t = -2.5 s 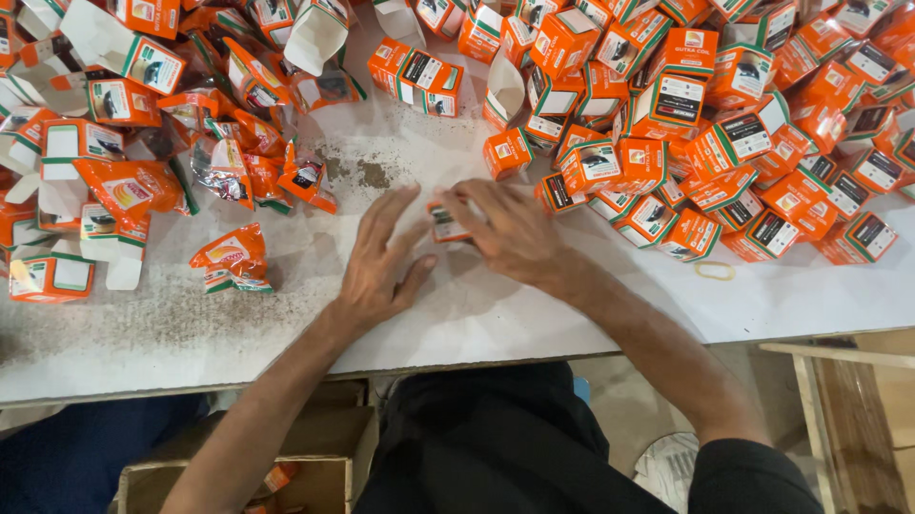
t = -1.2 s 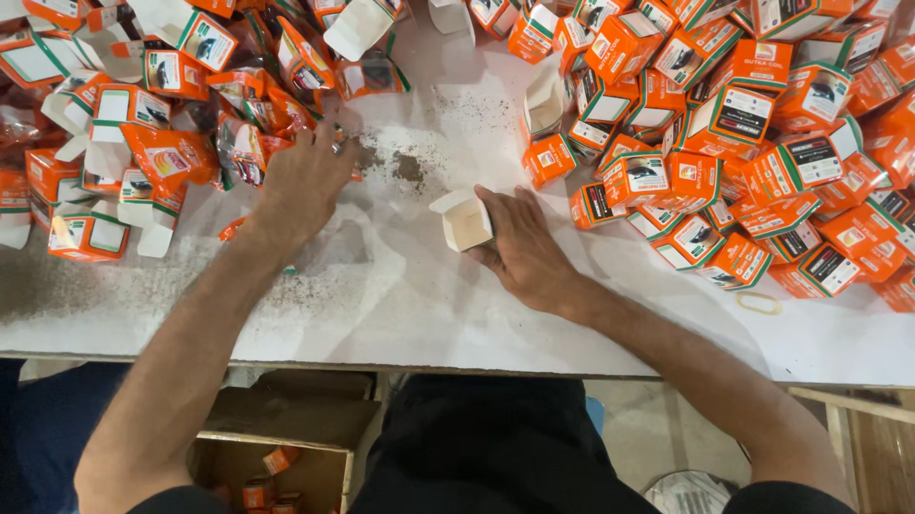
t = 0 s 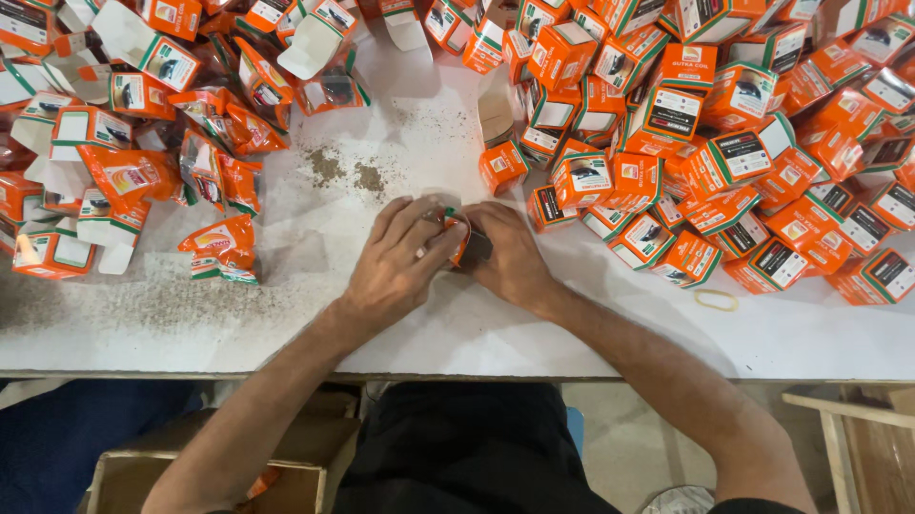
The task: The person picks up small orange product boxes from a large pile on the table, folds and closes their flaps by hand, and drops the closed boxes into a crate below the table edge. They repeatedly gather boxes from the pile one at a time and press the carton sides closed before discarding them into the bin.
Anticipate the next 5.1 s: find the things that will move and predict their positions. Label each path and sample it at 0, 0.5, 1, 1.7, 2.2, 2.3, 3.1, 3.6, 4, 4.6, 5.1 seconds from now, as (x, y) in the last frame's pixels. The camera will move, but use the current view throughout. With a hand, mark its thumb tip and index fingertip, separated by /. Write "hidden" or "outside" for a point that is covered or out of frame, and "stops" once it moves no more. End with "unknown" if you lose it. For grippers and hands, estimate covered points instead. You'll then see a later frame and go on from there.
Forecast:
small orange carton: (465, 240) (451, 233) (448, 237) (456, 238) (454, 239) (458, 234) (543, 160) stops
small orange carton: (499, 111) (499, 111) (499, 111) (499, 111) (499, 111) (499, 111) (469, 231) (475, 237) (463, 245) stops
orange plastic packet: hidden hidden hidden (405, 146) (405, 146) (405, 146) (387, 138) (432, 229) (452, 244) (463, 237) hidden
left hand: (448, 259)/(462, 226) (454, 224)/(441, 219) (428, 227)/(436, 222) (449, 254)/(448, 236) (443, 269)/(452, 245) (441, 259)/(449, 233) (394, 206)/(429, 157) (424, 251)/(419, 237) (440, 242)/(438, 228) (452, 222)/(444, 218) (444, 236)/(455, 212)
right hand: (455, 263)/(459, 218) (456, 268)/(468, 213) (456, 266)/(453, 225) (463, 265)/(484, 224) (461, 267)/(460, 204) (469, 255)/(466, 197) (453, 261)/(475, 201) (469, 265)/(468, 218) (459, 271)/(462, 219) (459, 267)/(466, 213) (463, 270)/(468, 233)

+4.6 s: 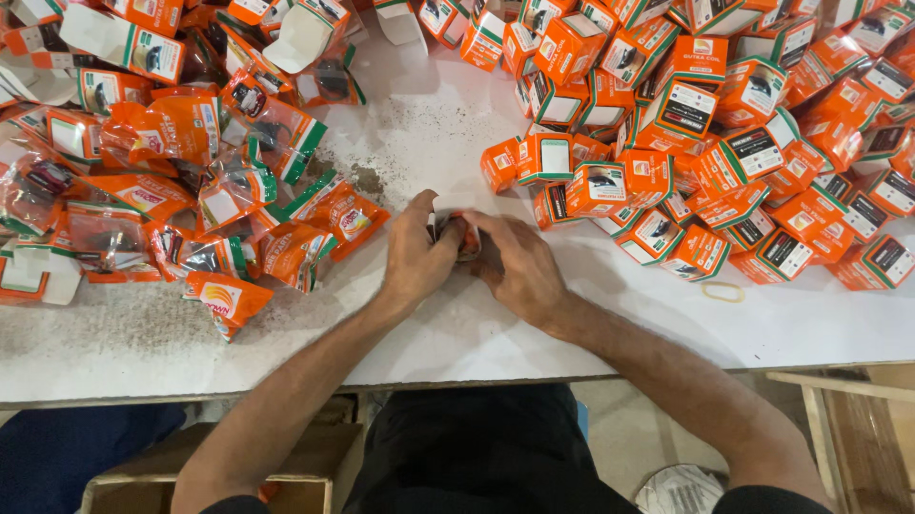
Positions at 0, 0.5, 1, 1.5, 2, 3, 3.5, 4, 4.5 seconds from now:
small orange carton: (546, 157) (546, 157) (546, 157) (546, 157) (639, 171) (682, 178) stops
small orange carton: (463, 238) (463, 241) (468, 244) (503, 164) (583, 209) (639, 229) stops
left hand: (455, 222)/(446, 218) (449, 238)/(460, 212) (461, 278)/(461, 255) (554, 224)/(514, 141) (665, 298)/(625, 201) (579, 3)/outside outside (666, 10)/outside (570, 71)/(541, 16)
right hand: (465, 268)/(472, 213) (468, 271)/(472, 234) (468, 270)/(488, 229) (556, 285)/(602, 231) (683, 309)/(762, 248) (619, 282)/(726, 227) (622, 277)/(718, 228) stops

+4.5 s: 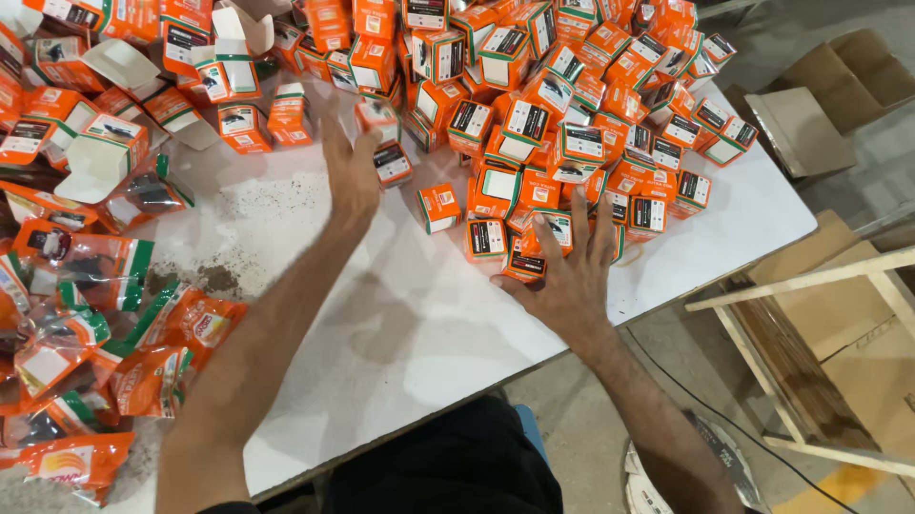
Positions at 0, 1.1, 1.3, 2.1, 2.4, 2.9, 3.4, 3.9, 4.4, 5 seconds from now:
small orange carton: (290, 114) (317, 194) (347, 224) (347, 305) (351, 315) (341, 312) (330, 314) (331, 316) (333, 315) (341, 319)
small orange carton: (243, 127) (226, 187) (231, 215) stops
orange plastic packet: (197, 323) (197, 323) (197, 323) (274, 346) (332, 311) (346, 306) (347, 305) hidden hidden hidden
left hand: (384, 120)/(342, 79) (357, 205)/(325, 150) (376, 289)/(352, 211) (289, 343)/(253, 335) (351, 331)/(340, 306) (346, 295)/(326, 273) (353, 304)/(335, 295) (335, 300)/(342, 297) (356, 339)/(346, 315) (359, 341)/(363, 314)
right hand: (491, 279)/(539, 215) (421, 248)/(395, 228) (382, 217)/(370, 214) (358, 341)/(356, 291) (371, 340)/(352, 290) (364, 339)/(358, 273) (364, 331)/(370, 274) (364, 338)/(356, 305) (372, 331)/(379, 287) (385, 327)/(360, 251)

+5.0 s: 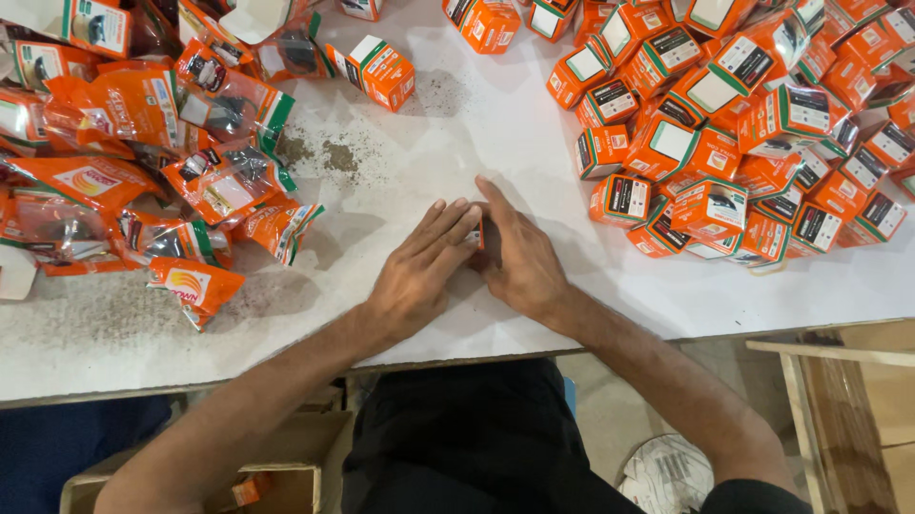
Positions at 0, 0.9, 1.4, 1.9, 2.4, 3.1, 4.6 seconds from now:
small orange carton: (380, 73) (488, 194) (455, 226) (469, 221) (454, 217) (453, 219) hidden
orange plastic packet: (282, 228) (282, 228) (318, 192) (456, 226) (450, 218) hidden hidden
left hand: (458, 266)/(474, 240) (460, 237)/(460, 158) (316, 214)/(322, 168) (460, 247)/(467, 217) (459, 213)/(432, 184) (455, 219)/(457, 200) (430, 215)/(457, 193)
right hand: (480, 261)/(488, 176) (487, 209)/(489, 164) (454, 259)/(464, 202) (470, 260)/(474, 207) (464, 259)/(478, 196) (468, 251)/(472, 218) (466, 230)/(488, 162)

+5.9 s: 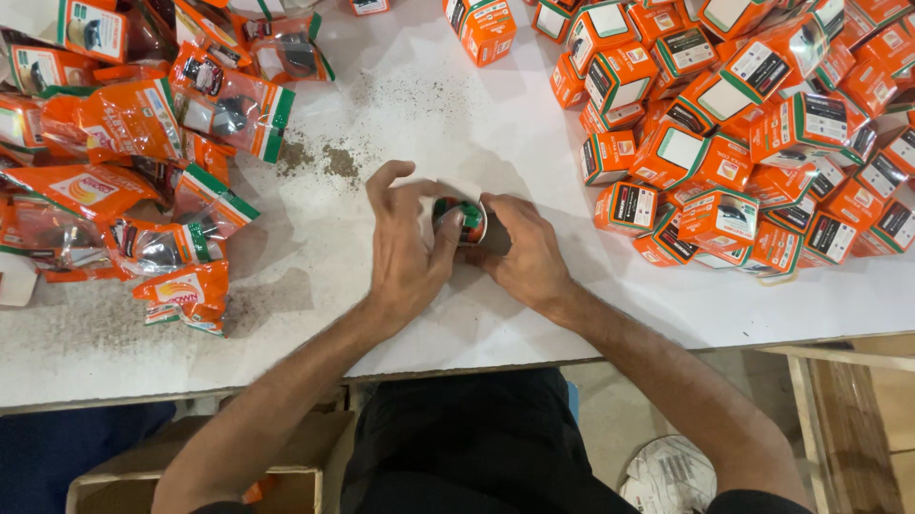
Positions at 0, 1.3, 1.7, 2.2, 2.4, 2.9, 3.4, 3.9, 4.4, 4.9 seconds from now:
small orange carton: (482, 26) (482, 26) (482, 26) (502, 18) (496, 167) (482, 191) (480, 206) (473, 200) (467, 196) (456, 203)
orange plastic packet: (292, 54) (292, 54) (292, 54) (292, 54) (292, 54) (381, 56) (462, 202) (480, 203) (472, 199) hidden
left hand: (451, 219)/(435, 186) (461, 242)/(458, 226) (451, 255)/(456, 239) (517, 69)/outside (467, 186)/(503, 128) (387, 94)/(385, 59) (446, 227)/(464, 223) (473, 203)/(470, 191) (462, 192)/(467, 177) (437, 198)/(457, 193)
right hand: (463, 256)/(480, 199) (470, 253)/(493, 207) (476, 246)/(484, 177) (526, 171)/(557, 116) (520, 166)/(514, 146) (481, 219)/(500, 152) (485, 232)/(482, 183) (489, 237)/(481, 179) (474, 232)/(491, 168) (476, 231)/(468, 183)

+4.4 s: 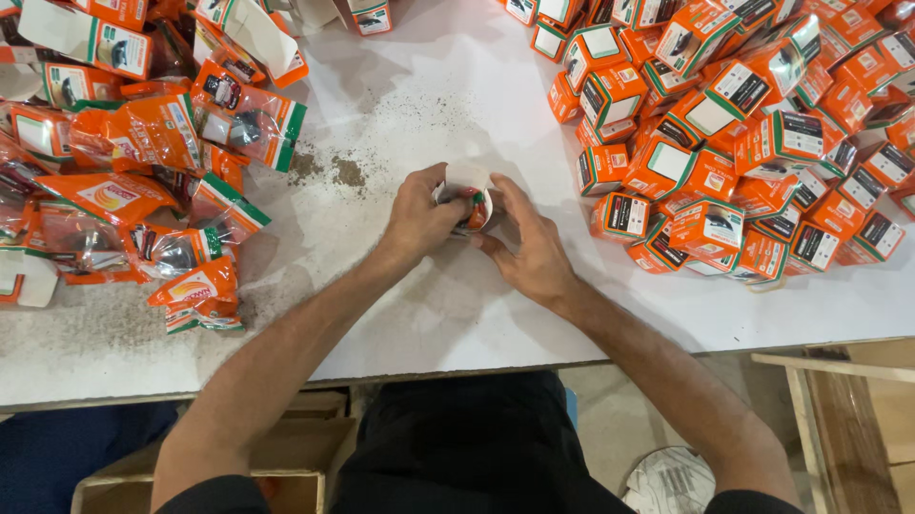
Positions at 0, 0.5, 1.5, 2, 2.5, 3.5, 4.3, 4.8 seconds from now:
small orange carton: hidden hidden hidden hidden (365, 44) (469, 218) (470, 220) (457, 210)
orange plastic packet: hidden hidden hidden hidden hidden (353, 218) (462, 209) (457, 207)
left hand: (463, 202)/(468, 188) (440, 207)/(459, 203) (470, 238)/(462, 226) (455, 225)/(454, 207) (369, 53)/(365, 55) (362, 270)/(372, 216) (448, 233)/(455, 204) (449, 198)/(436, 192)
right hand: (475, 240)/(492, 180) (477, 239)/(469, 193) (472, 242)/(494, 202) (497, 220)/(503, 161) (459, 228)/(500, 151) (465, 243)/(476, 190) (457, 243)/(461, 200) (464, 240)/(486, 183)

